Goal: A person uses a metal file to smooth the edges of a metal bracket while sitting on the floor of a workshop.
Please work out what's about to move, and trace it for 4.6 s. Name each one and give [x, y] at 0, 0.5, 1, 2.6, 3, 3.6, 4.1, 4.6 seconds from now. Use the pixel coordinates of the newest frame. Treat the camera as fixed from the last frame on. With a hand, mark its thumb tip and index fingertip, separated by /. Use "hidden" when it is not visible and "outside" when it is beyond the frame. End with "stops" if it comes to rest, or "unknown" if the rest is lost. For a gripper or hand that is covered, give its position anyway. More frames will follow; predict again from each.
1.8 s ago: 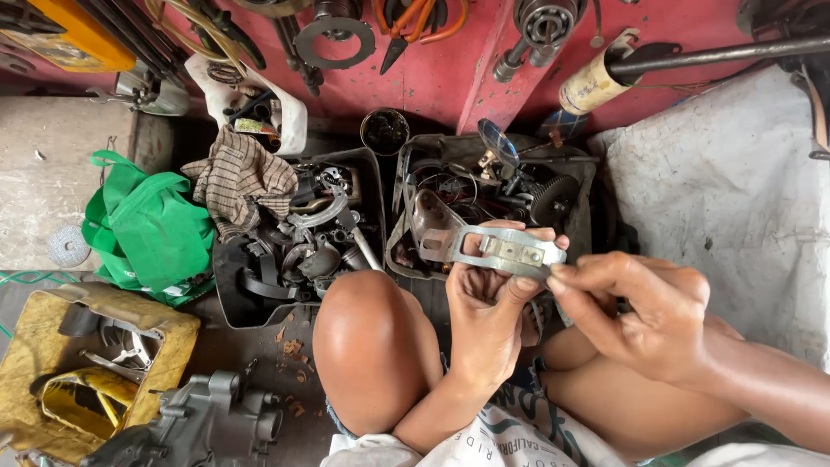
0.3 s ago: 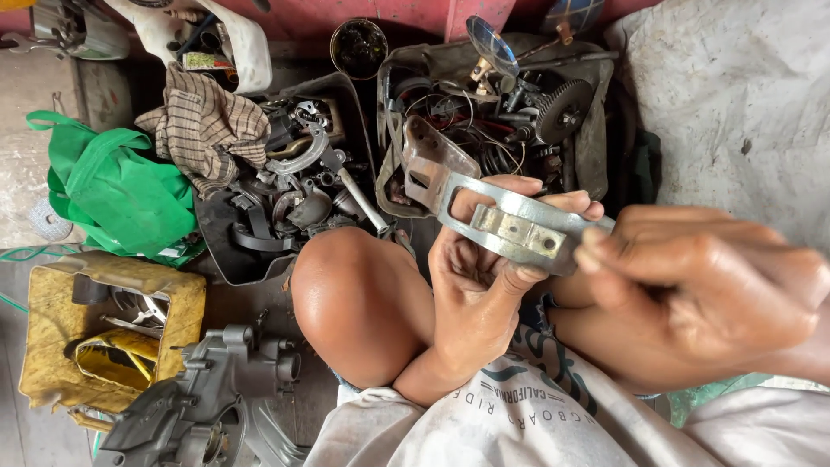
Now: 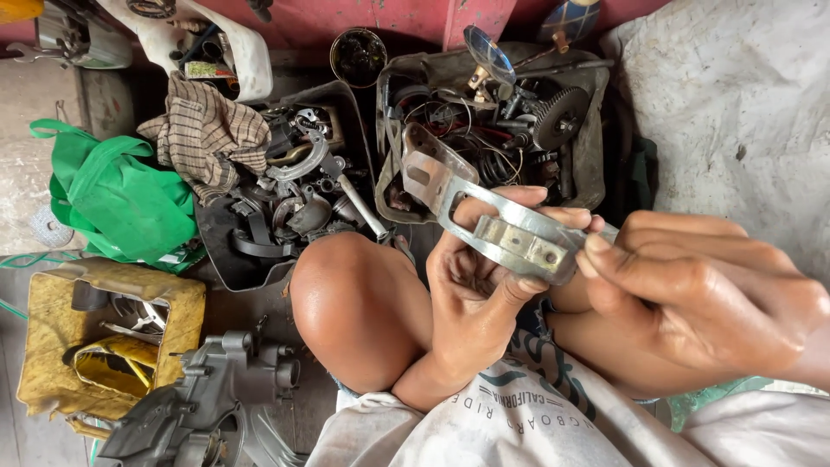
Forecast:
curved slotted metal bracket: [499, 218] [497, 214] [496, 216] [514, 248] [524, 272] [503, 243] [505, 239] [501, 237]
thin flat metal file: [602, 235] [581, 227] [595, 230] [711, 192] [675, 185] [682, 230] [624, 296] [605, 290]
left hand: [546, 284]/[534, 196] [550, 281]/[531, 192] [551, 282]/[536, 190] [524, 308]/[554, 217] [534, 348]/[568, 252] [565, 322]/[548, 241] [575, 337]/[572, 248] [566, 328]/[550, 262]
right hand: [584, 280]/[611, 275] [585, 256]/[623, 261] [587, 265]/[611, 267] [736, 207]/[745, 234] [715, 190]/[727, 176] [719, 251]/[696, 233] [616, 329]/[615, 309] [597, 333]/[626, 317]

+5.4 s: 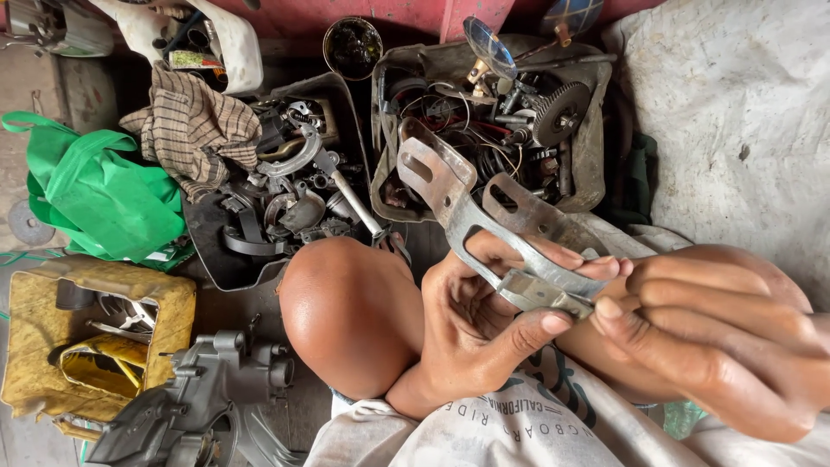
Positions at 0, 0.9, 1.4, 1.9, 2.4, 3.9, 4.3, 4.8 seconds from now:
curved slotted metal bracket: [499, 240] [503, 247] [507, 245] [500, 244] [496, 243] [492, 244] [480, 248] [474, 253]
thin flat metal file: [597, 300] [623, 303] [631, 308] [624, 298] [609, 317] [609, 300] [584, 305] [603, 291]
left hand: [567, 324]/[547, 264] [570, 343]/[557, 277] [575, 350]/[567, 280] [573, 348]/[559, 281] [569, 343]/[545, 283] [566, 339]/[545, 283] [560, 332]/[544, 279] [564, 338]/[557, 285]
right hand: [588, 328]/[608, 332] [609, 329]/[618, 316] [620, 341]/[607, 327] [628, 347]/[622, 319] [606, 340]/[620, 328] [605, 340]/[633, 327] [618, 330]/[616, 324] [621, 306]/[628, 299]

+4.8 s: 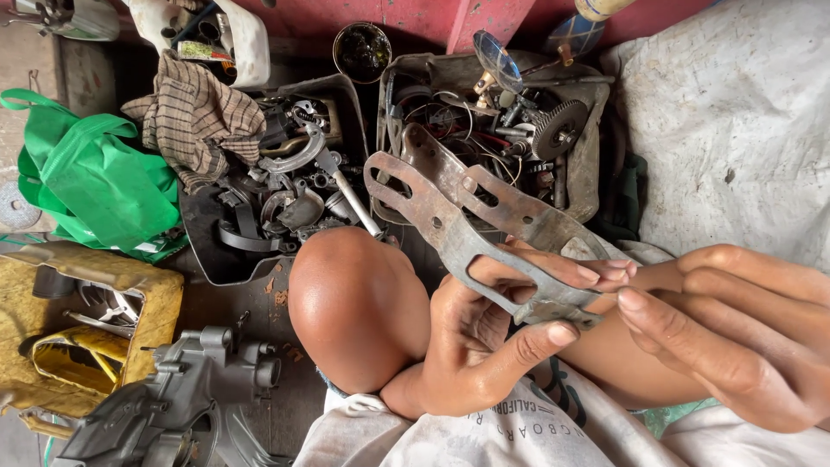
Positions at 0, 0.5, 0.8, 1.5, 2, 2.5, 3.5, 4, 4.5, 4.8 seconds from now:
curved slotted metal bracket: [488, 250] [509, 244] [514, 244] [504, 240] [505, 237] [509, 236] [492, 241] stops
thin flat metal file: [607, 296] [617, 307] [616, 309] [616, 290] [613, 285] [611, 276] [588, 272] [564, 283] [558, 285] [574, 268]
left hand: [573, 337]/[570, 285] [580, 356]/[558, 307] [584, 355]/[569, 309] [590, 340]/[558, 295] [592, 330]/[555, 288] [592, 334]/[560, 290] [576, 328]/[546, 285] [568, 321]/[542, 279] [571, 318]/[548, 279] [575, 322]/[550, 285]
right hand: [624, 312]/[632, 304] [625, 335]/[646, 334] [619, 341]/[639, 337] [619, 334]/[606, 318] [633, 294]/[645, 336] [626, 303]/[633, 326] [610, 301]/[618, 275] [594, 312]/[599, 303] [579, 304]/[584, 297] [607, 295]/[602, 286]

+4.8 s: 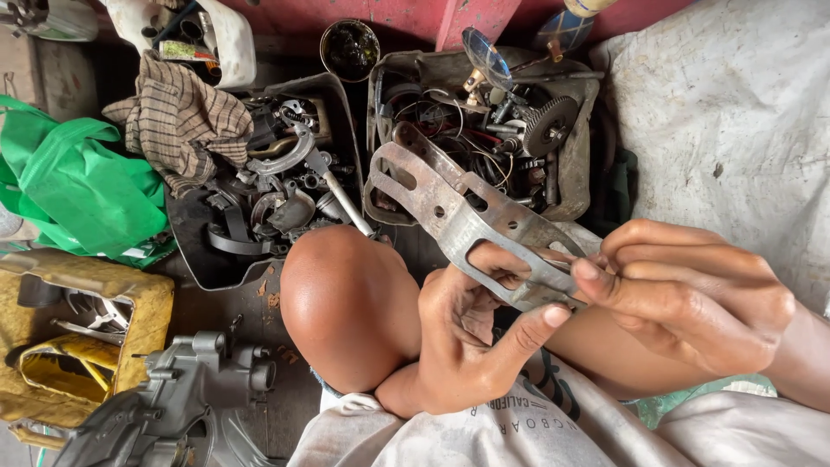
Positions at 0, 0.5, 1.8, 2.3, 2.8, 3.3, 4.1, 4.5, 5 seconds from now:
curved slotted metal bracket: [480, 235] [488, 247] [490, 242] [487, 256] [481, 249] stops
thin flat metal file: [563, 266] [586, 277] [576, 277] [572, 281] [548, 290] [563, 283] [543, 291] [541, 284] [546, 285]
left hand: [563, 322]/[538, 285] [578, 334]/[545, 302] [575, 330]/[546, 298] [578, 341]/[545, 312] [574, 326]/[559, 289] [575, 331]/[555, 294] [571, 327]/[555, 291] [571, 323]/[557, 285] [568, 323]/[553, 291]
right hand: [596, 293]/[591, 284] [597, 321]/[608, 306] [589, 327]/[586, 304] [598, 330]/[607, 313] [584, 342]/[588, 322] [581, 338]/[586, 312] [559, 322]/[591, 318] [577, 306]/[581, 302] [568, 311]/[574, 302]

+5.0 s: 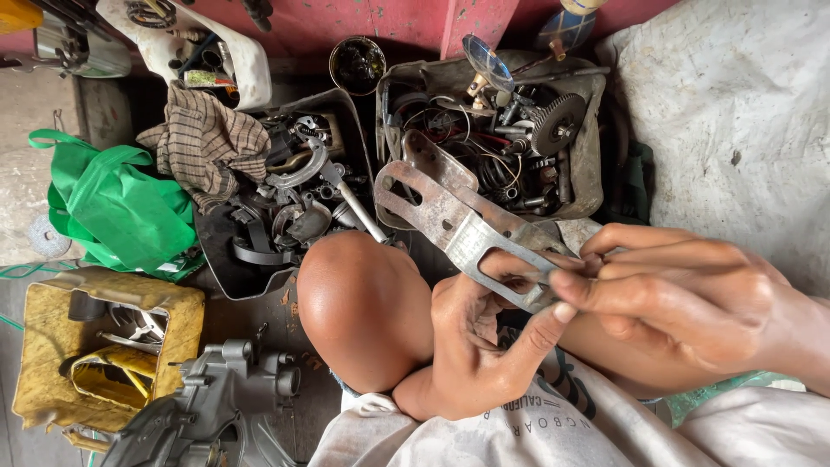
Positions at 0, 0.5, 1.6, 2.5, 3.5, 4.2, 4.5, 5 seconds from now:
curved slotted metal bracket: [480, 240] [483, 247] [480, 257] [480, 248] [503, 237] [507, 235] [533, 225] [570, 225]
thin flat metal file: [545, 276] [554, 260] [545, 276] [553, 262] [585, 284] [604, 249] [641, 261] [688, 350]
left hand: [566, 312]/[550, 281] [566, 314]/[547, 287] [572, 321]/[552, 291] [564, 322]/[541, 293] [564, 337]/[545, 289] [522, 320]/[541, 245] [502, 292]/[596, 258] [601, 352]/[604, 286]
right hand: [569, 301]/[572, 290] [582, 300]/[582, 288] [548, 300]/[584, 287] [595, 283]/[585, 271] [626, 318]/[597, 299] [681, 271]/[671, 260] [709, 290]/[686, 275] [681, 352]/[671, 336]

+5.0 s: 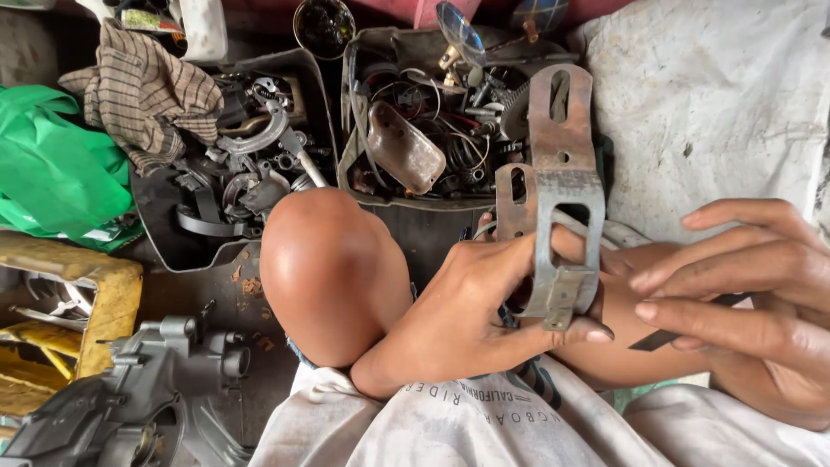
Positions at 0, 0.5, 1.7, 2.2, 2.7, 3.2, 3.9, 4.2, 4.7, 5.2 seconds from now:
curved slotted metal bracket: [564, 201] [551, 216] [521, 201] [524, 197] [526, 202] [529, 206] [524, 203] [526, 205] stops
thin flat metal file: [668, 333] [598, 298] [534, 282] [544, 268] [538, 281] [541, 277] [530, 287] [529, 289] [544, 271] [541, 277]
left hand: [585, 334]/[594, 267] [551, 321]/[567, 228] [531, 281]/[525, 197] [536, 279]/[526, 197] [534, 287]/[529, 202] [536, 289]/[534, 207] [535, 280]/[528, 204] [534, 281]/[530, 204] [536, 284]/[533, 205] [536, 285]/[536, 206]
right hand: [661, 335]/[653, 319] [608, 288]/[621, 282] [547, 266]/[549, 274] [558, 262]/[561, 267] [553, 275]/[553, 280] [544, 266]/[547, 278] [548, 276]/[548, 280] [546, 276]/[547, 282] [551, 264]/[560, 272] [548, 271]/[558, 280]

